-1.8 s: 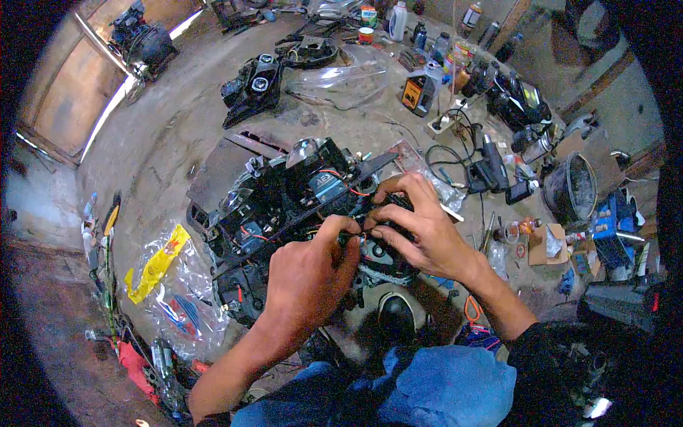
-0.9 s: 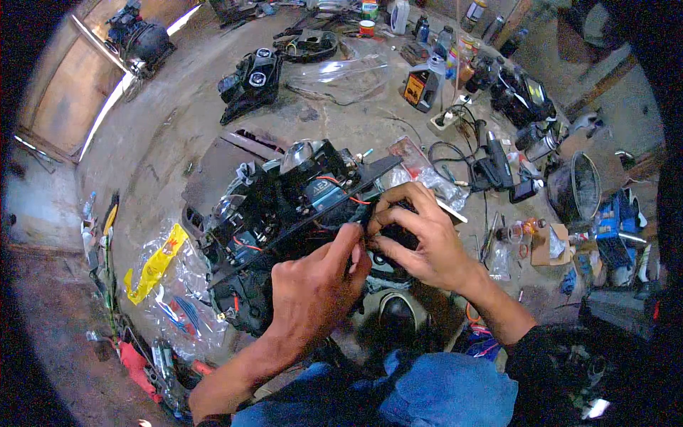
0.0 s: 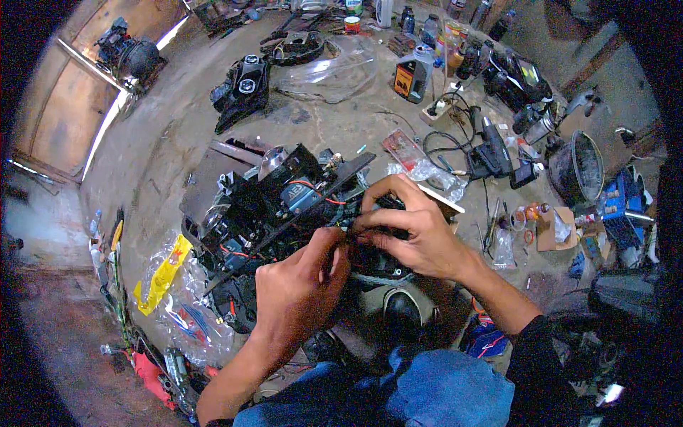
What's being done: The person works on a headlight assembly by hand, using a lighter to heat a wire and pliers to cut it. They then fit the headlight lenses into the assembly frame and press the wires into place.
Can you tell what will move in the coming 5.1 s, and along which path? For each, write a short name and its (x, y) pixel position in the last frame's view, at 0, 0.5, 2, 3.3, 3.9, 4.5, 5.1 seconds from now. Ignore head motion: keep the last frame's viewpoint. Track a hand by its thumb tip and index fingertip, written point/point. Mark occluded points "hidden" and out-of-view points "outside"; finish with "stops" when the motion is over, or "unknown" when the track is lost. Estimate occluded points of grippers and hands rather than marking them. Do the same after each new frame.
left hand: (342, 250)/(337, 241) (340, 251)/(333, 236) (350, 247)/(337, 243) (345, 257)/(336, 228) (263, 267)/(258, 252) (153, 300)/(146, 280) (170, 309)/(153, 291)
right hand: (369, 244)/(363, 227) (361, 249)/(361, 225) (377, 239)/(361, 213) (375, 233)/(372, 210) (446, 349)/(445, 358) (451, 291)/(457, 282) (446, 262)/(455, 252)

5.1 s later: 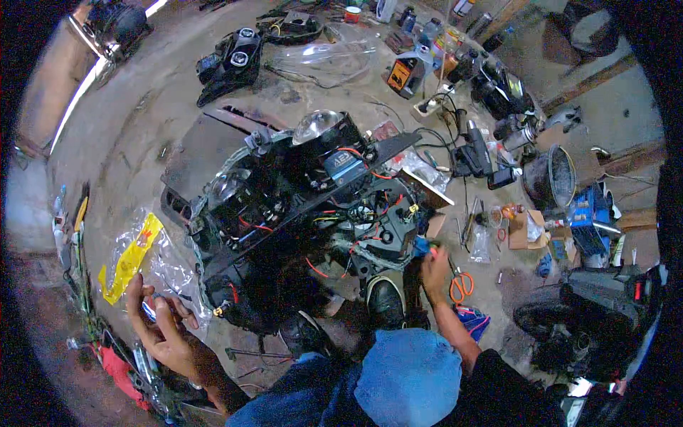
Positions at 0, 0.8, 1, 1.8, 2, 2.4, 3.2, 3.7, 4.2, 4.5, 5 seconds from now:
yellow lighter with green top: (433, 251) (435, 262) (413, 261) (410, 243) (404, 240) (400, 248) (406, 246) (413, 243) (481, 243) (477, 259) (449, 255)
left hand: (155, 299)/(132, 277) (158, 299)/(143, 283) (161, 300)/(147, 282) (166, 294)/(153, 279) (166, 296)/(153, 280) (166, 296)/(154, 280) (166, 297)/(153, 281) (166, 297)/(153, 281) (250, 310)/(248, 295) (352, 269)/(358, 242) (381, 231)/(377, 214)
right hand: (429, 252)/(438, 243) (421, 250)/(414, 232) (396, 242)/(403, 235) (403, 228)/(406, 219) (397, 232)/(401, 224) (392, 236)/(394, 228) (396, 233)/(400, 226) (404, 227)/(403, 221) (474, 235)/(464, 217) (468, 257)/(458, 259) (431, 261)/(430, 261)

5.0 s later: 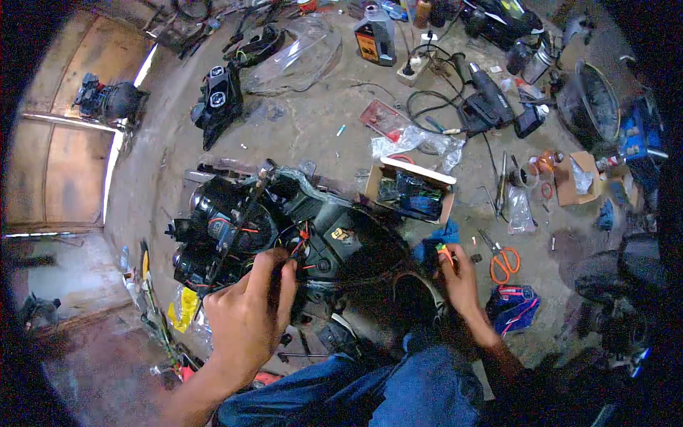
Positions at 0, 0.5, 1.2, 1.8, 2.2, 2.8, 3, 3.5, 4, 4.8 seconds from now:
red and black headlight wire: (248, 230) (248, 230) (248, 230) (248, 230) (248, 230) (248, 230) (248, 230) (248, 230) (244, 231) (267, 233)
left hand: (289, 272)/(279, 258) (230, 296)/(228, 282) (304, 302)/(297, 281) (276, 289)/(266, 271) (271, 276)/(261, 260) (269, 276)/(263, 259) (264, 295)/(258, 272) (123, 341)/(162, 344) (233, 294)/(222, 268) (249, 261)/(249, 248)
right hand: (441, 255)/(443, 253) (444, 248)/(446, 238) (338, 293)/(324, 274) (285, 271)/(279, 250) (279, 259)/(283, 242) (314, 218)/(329, 217) (347, 222)/(357, 222) (364, 238)/(361, 221) (262, 244)/(258, 225) (271, 246)/(281, 231)

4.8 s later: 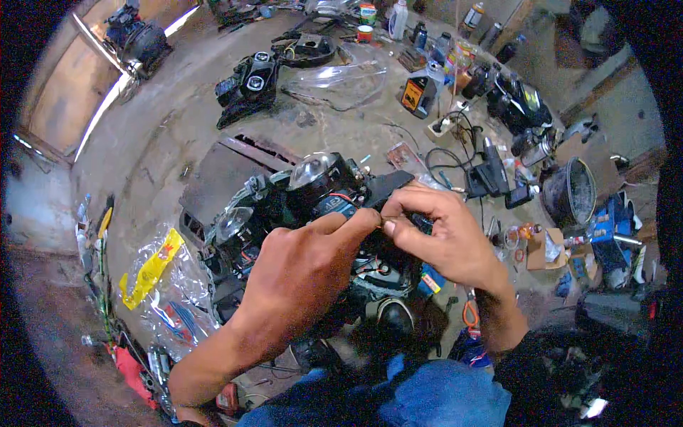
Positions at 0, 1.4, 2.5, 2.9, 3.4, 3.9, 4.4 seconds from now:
left hand: (348, 241)/(362, 228) (308, 260)/(325, 236) (375, 225)/(366, 208) (345, 232)/(359, 210) (340, 231)/(370, 209) (287, 290)/(313, 260) (341, 312)/(354, 259)
right hand: (390, 230)/(393, 221) (421, 252)/(419, 213) (410, 234)/(400, 206) (411, 242)/(413, 222) (520, 185)/(539, 186) (453, 301)/(466, 291) (450, 286)/(454, 276)

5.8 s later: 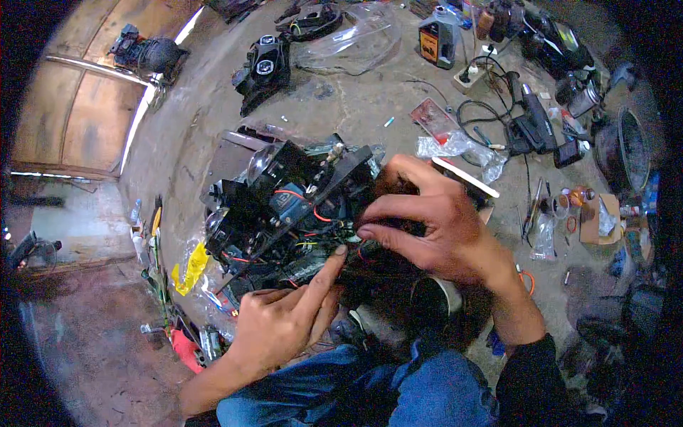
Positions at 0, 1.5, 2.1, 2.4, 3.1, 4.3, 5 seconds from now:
left hand: (333, 292)/(340, 248) (299, 251)/(296, 228) (310, 237)/(299, 229) (312, 239)/(305, 234) (338, 268)/(341, 244) (336, 263)/(333, 248) (315, 268)/(314, 248)
right hand: (371, 233)/(375, 214) (359, 226)/(373, 213) (363, 225)/(370, 210) (356, 245)/(361, 227) (364, 264)/(364, 245) (493, 294)/(512, 282) (342, 240)/(352, 232)

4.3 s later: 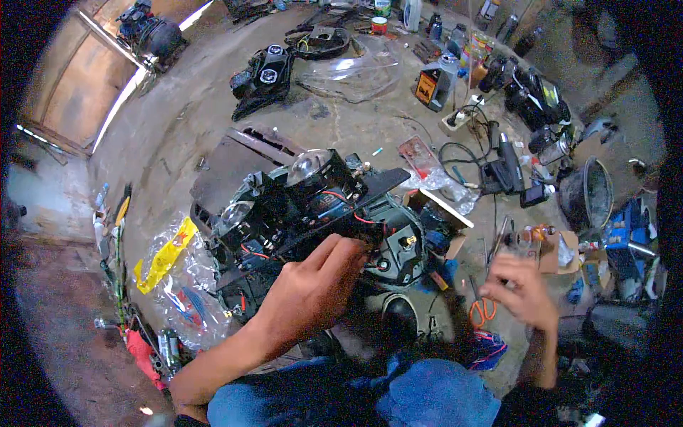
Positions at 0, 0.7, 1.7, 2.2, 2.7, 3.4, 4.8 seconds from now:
red and black headlight wire: (363, 220) (363, 220) (364, 218) (371, 217) (369, 218) (364, 218) (350, 194)
left hand: (360, 264)/(360, 250) (339, 268)/(341, 249) (342, 264)/(339, 245) (344, 264)/(335, 237) (340, 265)/(337, 239) (339, 266)/(352, 222) (346, 228)/(355, 212)
right hand: (479, 297)/(493, 288) (374, 242)/(379, 237) (346, 233)/(363, 231) (357, 235)/(369, 229) (353, 234)/(368, 228) (367, 236)/(383, 228) (476, 262)/(479, 276)

